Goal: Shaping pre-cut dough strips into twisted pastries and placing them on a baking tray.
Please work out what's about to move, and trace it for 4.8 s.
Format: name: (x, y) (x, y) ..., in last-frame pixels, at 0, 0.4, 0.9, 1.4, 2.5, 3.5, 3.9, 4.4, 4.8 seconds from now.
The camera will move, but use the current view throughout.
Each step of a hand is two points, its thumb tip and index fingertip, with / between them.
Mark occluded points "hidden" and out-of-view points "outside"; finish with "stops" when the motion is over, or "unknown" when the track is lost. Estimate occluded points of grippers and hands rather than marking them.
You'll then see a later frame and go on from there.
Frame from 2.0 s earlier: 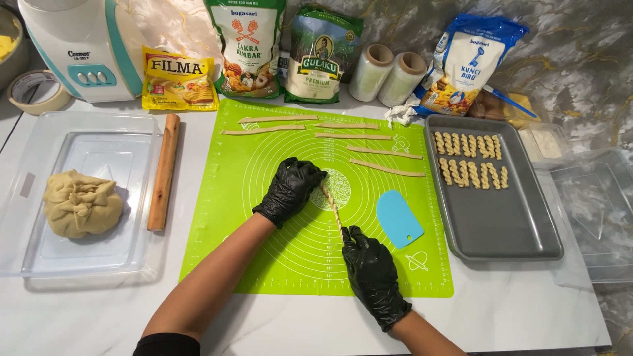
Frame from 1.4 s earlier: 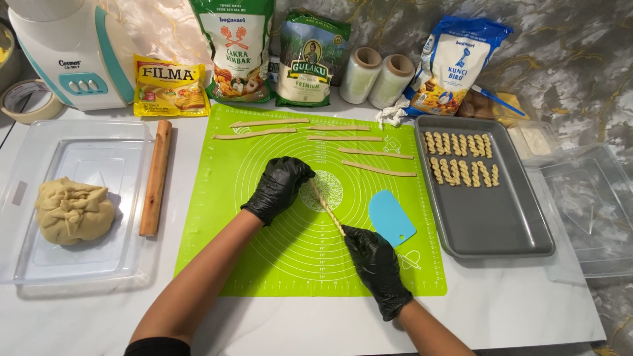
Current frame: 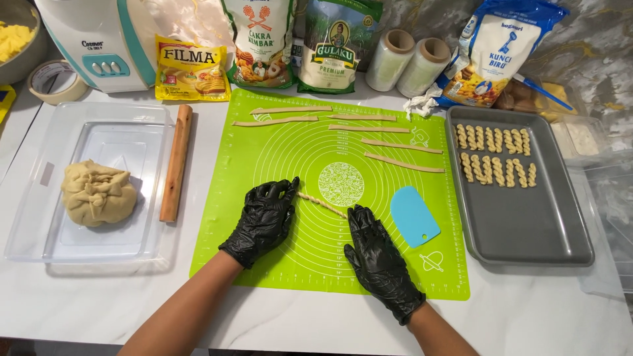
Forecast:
left hand: (289, 208)/(297, 178) (289, 216)/(298, 186) (292, 214)/(302, 185) (291, 216)/(305, 185) (293, 214)/(308, 184) (307, 188)/(312, 184) (292, 195)/(297, 187) (287, 197)/(291, 189) (282, 204)/(291, 183)
right hand: (345, 247)/(349, 215) (345, 240)/(350, 214) (350, 240)/(355, 218) (353, 239)/(356, 219) (352, 241)/(356, 221) (354, 231)/(359, 223) (359, 221)/(357, 212) (354, 205)/(357, 191) (350, 217)/(355, 200)

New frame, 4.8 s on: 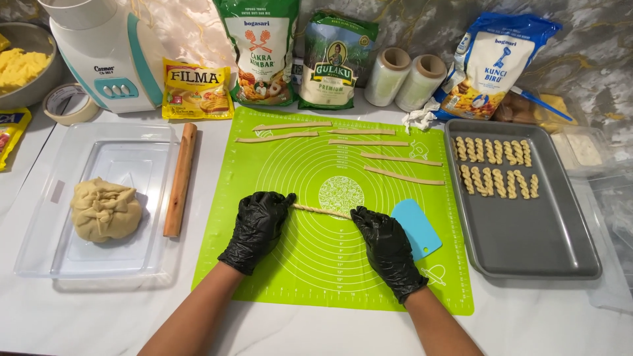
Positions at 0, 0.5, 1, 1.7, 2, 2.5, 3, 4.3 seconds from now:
dough strip: (322, 212) (323, 212) (323, 212) (326, 213) (329, 216) (333, 222) (340, 196) (355, 200)
left hand: (284, 217)/(293, 196) (287, 212)/(288, 196) (287, 216)/(291, 201) (284, 210)/(290, 199) (295, 209)/(295, 202) (318, 211)/(320, 207) (337, 185)/(340, 181) (346, 193)/(344, 194)
right hand: (351, 229)/(355, 212) (352, 223)/(364, 220) (355, 222)/(359, 217) (358, 227)/(359, 214) (360, 224)/(359, 214) (360, 221)/(354, 213) (355, 194)/(350, 177) (359, 196)/(355, 186)

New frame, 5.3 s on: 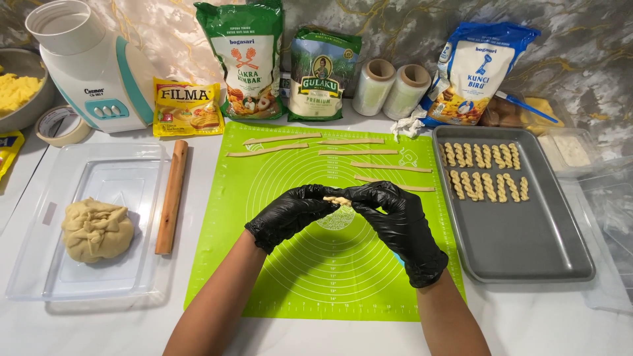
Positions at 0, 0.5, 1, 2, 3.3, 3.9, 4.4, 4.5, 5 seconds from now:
dough strip: (337, 201) (334, 197) (334, 196) (324, 207) (336, 204) (337, 207) (338, 207) (337, 207) hidden
blue plastic dough scraper: (400, 259) (400, 259) (400, 259) (400, 259) (400, 259) (387, 228) (366, 235) (353, 225) (314, 206)
left hand: (333, 202)/(341, 191) (330, 200)/(335, 180) (328, 199)/(333, 186) (317, 210)/(318, 201) (331, 215)/(331, 208) (330, 212)/(331, 206) (332, 210)/(331, 203) (331, 209)/(332, 200) (330, 207)/(327, 194)
right hand: (350, 203)/(347, 195) (348, 201)/(346, 192) (347, 197)/(346, 190) (333, 202)/(338, 200) (339, 209)/(348, 208) (382, 248)/(418, 222) (377, 242)/(397, 204) (370, 230)/(383, 194) (332, 205)/(344, 185)

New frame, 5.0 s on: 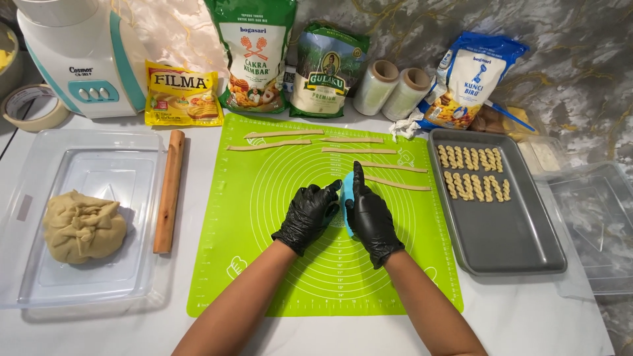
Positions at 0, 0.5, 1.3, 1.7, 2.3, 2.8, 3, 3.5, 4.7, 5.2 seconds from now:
dough strip: hidden hidden (327, 206) (330, 204) (328, 204) (350, 221) (389, 235) (459, 211) (434, 217) (452, 215)
blue plastic dough scraper: (347, 203) (343, 194) (399, 212) (392, 212) (403, 221) stops
left hand: (337, 204)/(335, 191) (338, 206)/(335, 189) (307, 198)/(302, 188) (317, 205)/(316, 197) (323, 209)/(321, 201) (342, 220)/(342, 214) (379, 231)/(382, 224) (458, 203)/(454, 195) (447, 195)/(440, 195) (440, 191)/(442, 183)
right hand: (342, 202)/(353, 182) (337, 209)/(348, 192) (389, 205)/(412, 180) (382, 212)/(389, 189) (336, 203)/(334, 196) (359, 225)/(358, 218) (398, 241)/(397, 234) (465, 228)/(478, 218) (427, 234)/(447, 216) (452, 228)/(459, 221)

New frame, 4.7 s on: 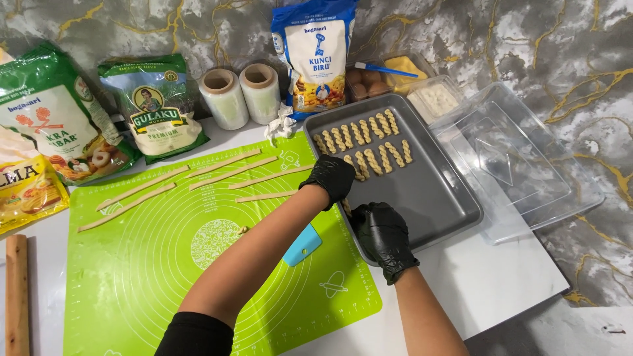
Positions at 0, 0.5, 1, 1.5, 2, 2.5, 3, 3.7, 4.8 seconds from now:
dough strip: (271, 196) (271, 196) (271, 196) (271, 196) (271, 196) (271, 196) (275, 199) (209, 280) (189, 277)
left hand: (348, 180)/(343, 181) (308, 191)/(307, 182) (242, 239)/(241, 234) outside outside (223, 217)/(223, 201) (242, 191)/(243, 189) (203, 240)/(207, 235) (135, 296)/(125, 285)
right hand: (349, 225)/(360, 200) (348, 220)/(358, 207) (297, 238)/(291, 231) (286, 251)/(277, 240) (284, 251)/(278, 232) (287, 250)/(285, 221) (287, 241)/(285, 215) (281, 251)/(269, 239) (243, 259)/(239, 247)

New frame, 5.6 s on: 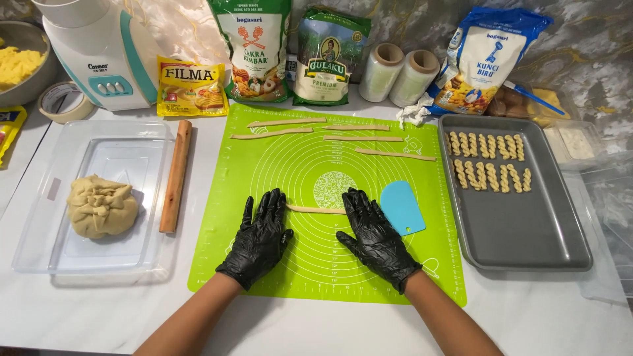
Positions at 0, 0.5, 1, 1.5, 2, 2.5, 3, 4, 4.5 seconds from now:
left hand: (289, 230)/(283, 196) (289, 205)/(295, 175) (289, 198)/(287, 166) (285, 199)/(295, 173) (296, 182)/(301, 172) (316, 173)/(316, 168) (302, 173)/(311, 169) (289, 208)/(295, 190) (291, 203)/(297, 190)
right hand: (339, 233)/(345, 196) (332, 268)/(330, 233) (347, 238)/(349, 207) (349, 257)/(333, 236) (341, 239)/(346, 211) (339, 248)/(322, 232) (333, 238)/(331, 221) (348, 234)/(349, 207) (351, 217)/(345, 193)

